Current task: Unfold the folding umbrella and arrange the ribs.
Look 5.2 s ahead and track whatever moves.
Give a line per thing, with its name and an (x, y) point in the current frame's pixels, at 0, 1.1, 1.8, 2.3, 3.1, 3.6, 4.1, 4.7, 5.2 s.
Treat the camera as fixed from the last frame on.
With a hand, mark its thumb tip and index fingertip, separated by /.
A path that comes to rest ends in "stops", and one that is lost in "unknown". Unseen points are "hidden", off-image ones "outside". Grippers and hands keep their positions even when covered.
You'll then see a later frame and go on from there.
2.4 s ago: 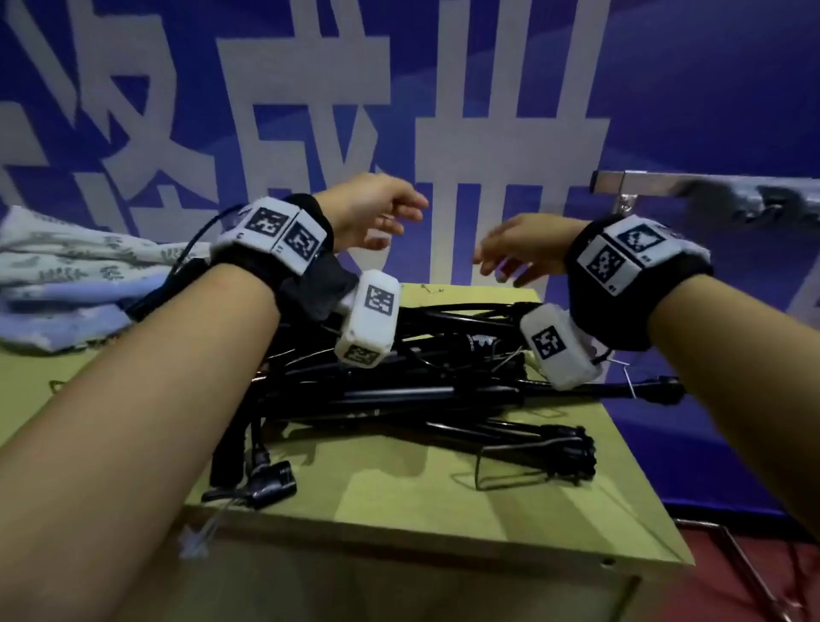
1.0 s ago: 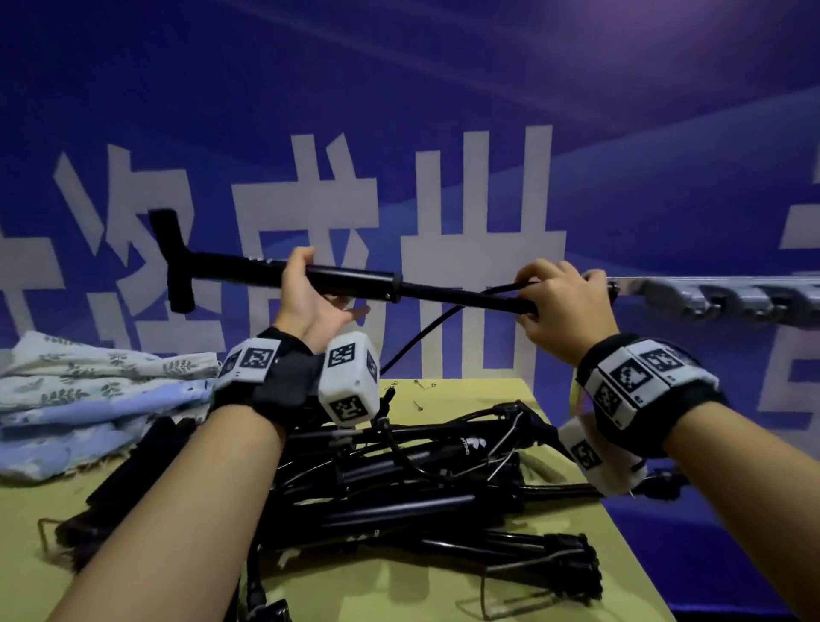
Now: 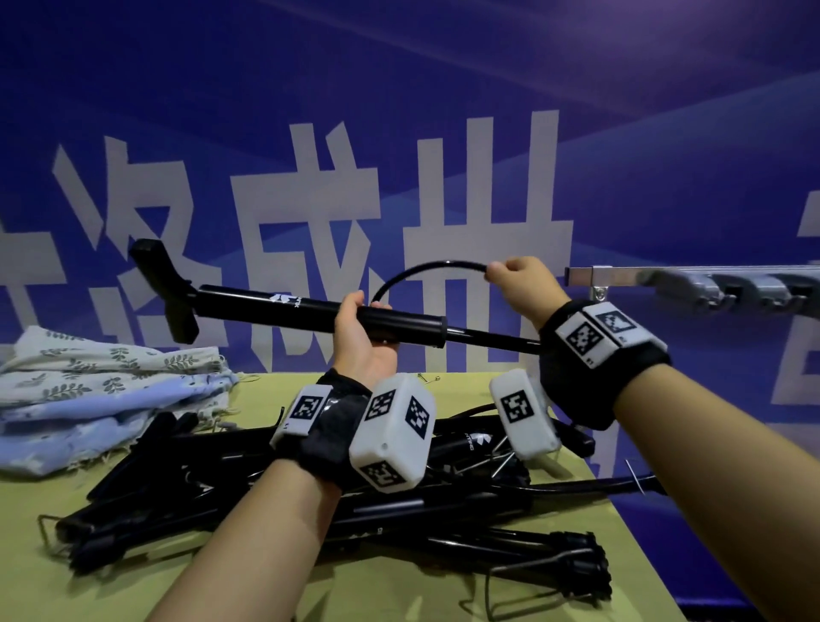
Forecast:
black hand pump with hose: (378, 324) (400, 328) (406, 347) (406, 350) (399, 351) (395, 343) (395, 346) (422, 363) (414, 365)
left hand: (370, 291)/(370, 301) (391, 320)/(372, 311) (340, 319)/(343, 316) (340, 322)/(329, 319) (345, 323)/(331, 318) (366, 319)/(352, 310) (368, 324)/(373, 322) (345, 324)/(349, 336) (341, 336)/(328, 332)
right hand: (488, 265)/(482, 288) (608, 346)/(616, 358) (622, 368)/(635, 367) (622, 374)/(633, 372) (608, 378)/(614, 374) (585, 379)/(588, 376) (575, 373)/(589, 369) (606, 380)/(619, 365) (605, 368)/(604, 374)

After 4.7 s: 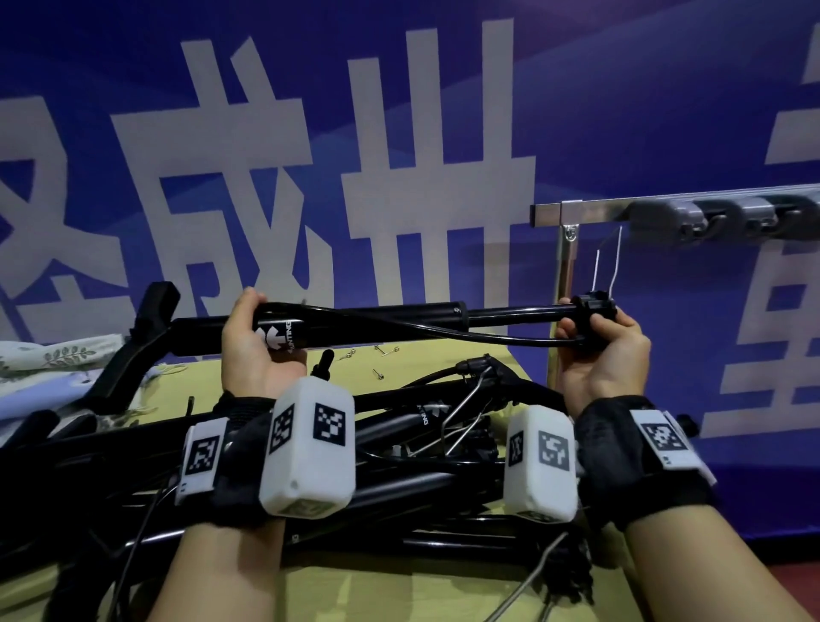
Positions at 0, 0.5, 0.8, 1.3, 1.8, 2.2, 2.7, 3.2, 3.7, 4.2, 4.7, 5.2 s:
black hand pump with hose: (365, 324) (352, 326) (343, 323) (351, 318) (406, 320) (427, 319) (404, 319) (402, 317) (419, 319) (458, 319) (441, 325) (448, 348)
left hand: (259, 282)/(265, 297) (246, 293)/(228, 290) (245, 291)/(233, 286) (272, 271)/(274, 282) (330, 285)/(331, 307) (331, 303)/(327, 301) (307, 338)/(287, 309) (332, 337)/(315, 305) (338, 333)/(324, 313) (317, 293)/(353, 309) (303, 264)/(304, 242) (295, 263)/(307, 261)
right hand: (588, 326)/(603, 305) (587, 311)/(587, 318) (568, 321)/(568, 321) (562, 324)/(563, 318) (600, 330)/(614, 319) (616, 326)/(632, 314) (598, 319)/(606, 322) (558, 320)/(562, 331) (550, 294)/(535, 310) (584, 310)/(577, 336) (573, 292)/(567, 312) (563, 316)/(565, 336)

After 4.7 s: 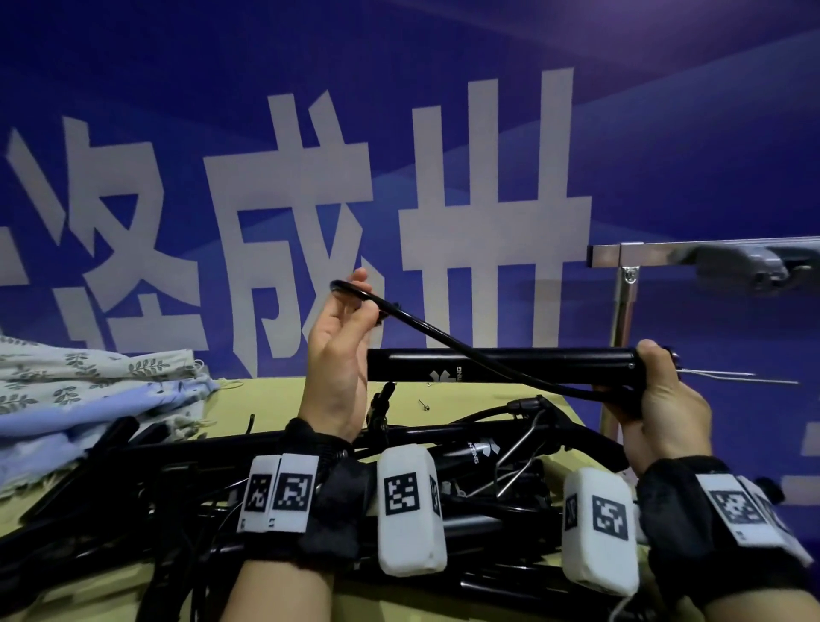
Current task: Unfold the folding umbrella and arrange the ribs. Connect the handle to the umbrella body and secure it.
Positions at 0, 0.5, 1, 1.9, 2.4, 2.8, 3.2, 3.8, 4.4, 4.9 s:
black hand pump with hose: (500, 365) (505, 388) (491, 374) (493, 383) (479, 382) (484, 385) (476, 395) (471, 399) (499, 372) (455, 373)
left hand: (372, 301)/(376, 282) (363, 299)/(375, 298) (356, 325)/(360, 344) (356, 363)/(354, 362) (371, 363)/(339, 351) (370, 353)/(357, 337) (371, 370)/(362, 376) (373, 378)/(363, 394) (377, 313)/(370, 321) (303, 320)/(329, 316)
right hand: (638, 339)/(631, 360) (625, 363)/(627, 384) (625, 358)/(623, 377) (631, 359)/(641, 403) (603, 285)/(625, 286) (461, 306)/(467, 312) (451, 375)/(445, 375) (443, 390)/(449, 389) (408, 281)/(410, 291) (432, 334)/(428, 350)

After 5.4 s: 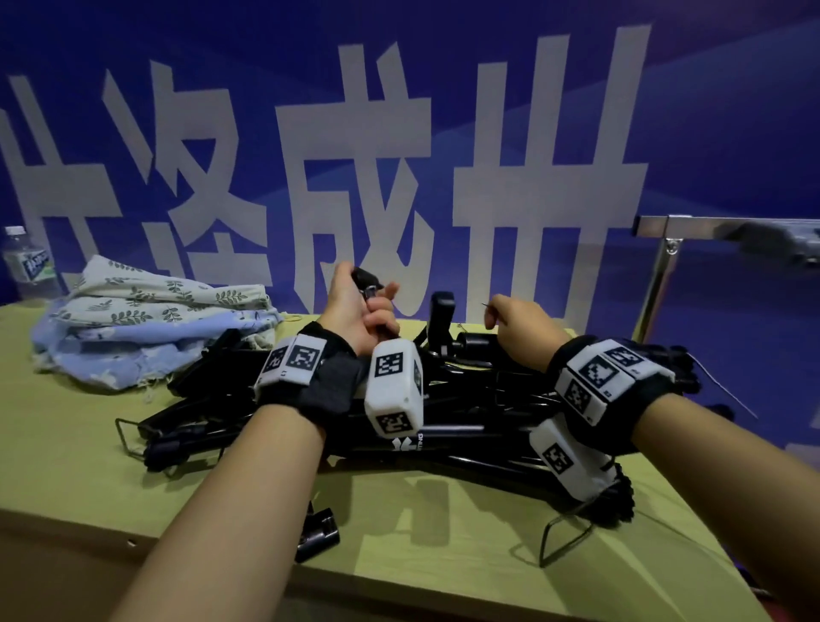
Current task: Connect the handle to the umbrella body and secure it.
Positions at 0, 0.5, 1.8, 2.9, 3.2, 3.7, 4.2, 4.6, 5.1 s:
black hand pump with hose: (512, 351) (536, 381) (510, 421) (512, 415) (507, 415) (521, 423) (555, 402) (651, 339) (676, 296)
small metal needle: (487, 305) (479, 315) hidden (445, 337) (440, 347) hidden hidden hidden hidden
left hand: (357, 263)/(396, 287) (429, 295)/(424, 306) (440, 318)/(437, 313) (440, 326)/(433, 320) (438, 336)/(432, 327) (431, 331)/(426, 326) (401, 298)/(411, 305) (410, 240)/(425, 238) (452, 231)/(468, 236)
right hand: (512, 322)/(488, 326) (481, 318)/(479, 314) (474, 331)/(471, 329) (450, 337)/(453, 334) (444, 357)/(437, 350) (446, 358)/(457, 342) (494, 404)/(489, 388) (524, 329)/(503, 296) (541, 318)/(527, 311)

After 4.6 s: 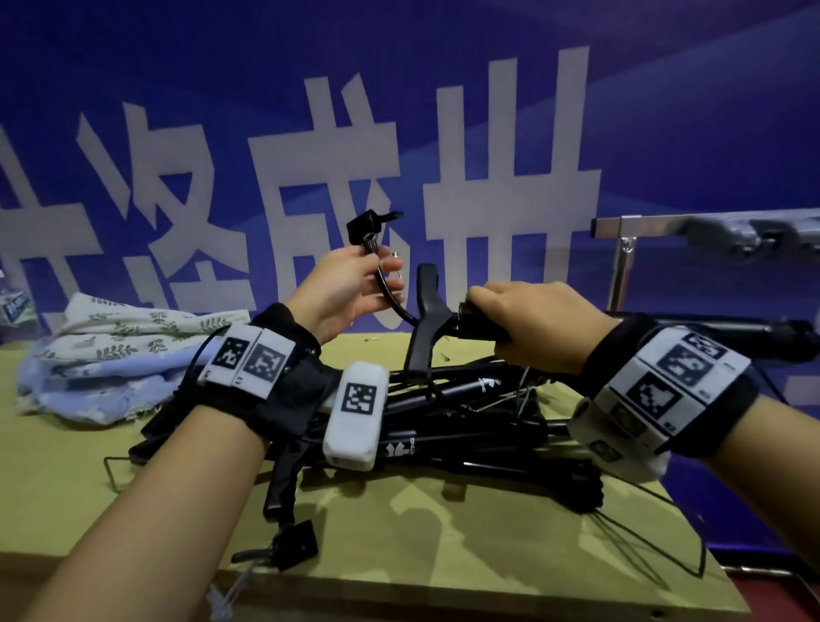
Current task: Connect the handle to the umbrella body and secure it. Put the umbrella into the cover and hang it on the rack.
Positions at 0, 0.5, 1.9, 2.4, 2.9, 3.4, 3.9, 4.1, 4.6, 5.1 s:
black hand pump with hose: (602, 331) (621, 290) (471, 265) (458, 263) (447, 262) (528, 242) (690, 247) (728, 250) (734, 300) (742, 312)
light blue floral drawstring bag: (109, 391) (109, 391) (109, 391) (117, 367) (123, 348) (291, 227) (451, 268) (503, 315) (523, 401) (664, 324)
left hand: (379, 257)/(392, 254) (416, 245)/(433, 249) (243, 338)/(243, 331) unknown
right hand: (490, 331)/(469, 302) (506, 319)/(493, 314) (378, 267)/(370, 259) unknown

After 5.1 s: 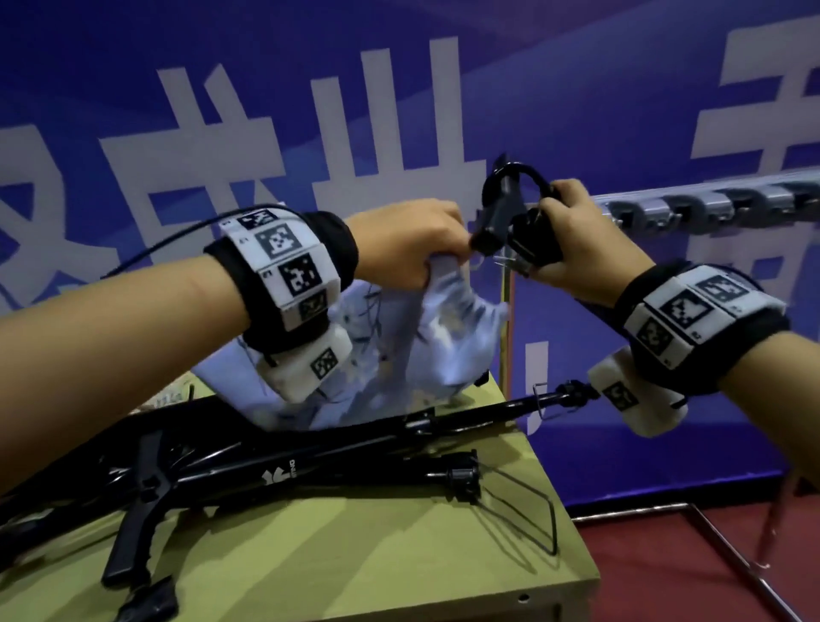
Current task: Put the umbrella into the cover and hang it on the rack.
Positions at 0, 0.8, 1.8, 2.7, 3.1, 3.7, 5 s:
black hand pump with hose: (589, 292) (702, 348) (698, 346) (680, 367) (691, 400) (681, 400) (689, 106)
light blue floral drawstring bag: (378, 346) (572, 411) (524, 405) (632, 413) (681, 407) (592, 389) (542, 300)
left hand: (444, 265)/(458, 269) (567, 318)/(593, 323) (514, 252)/(528, 271) (613, 337)/(615, 370) (621, 304)/(621, 329) (590, 356)/(579, 291) (555, 191)/(531, 184)
right hand: (521, 270)/(537, 224) (645, 311)/(643, 261) (605, 396)/(584, 349) (585, 355)/(590, 327) (600, 350)/(605, 333) (578, 344)/(575, 323) (579, 278)/(595, 224)

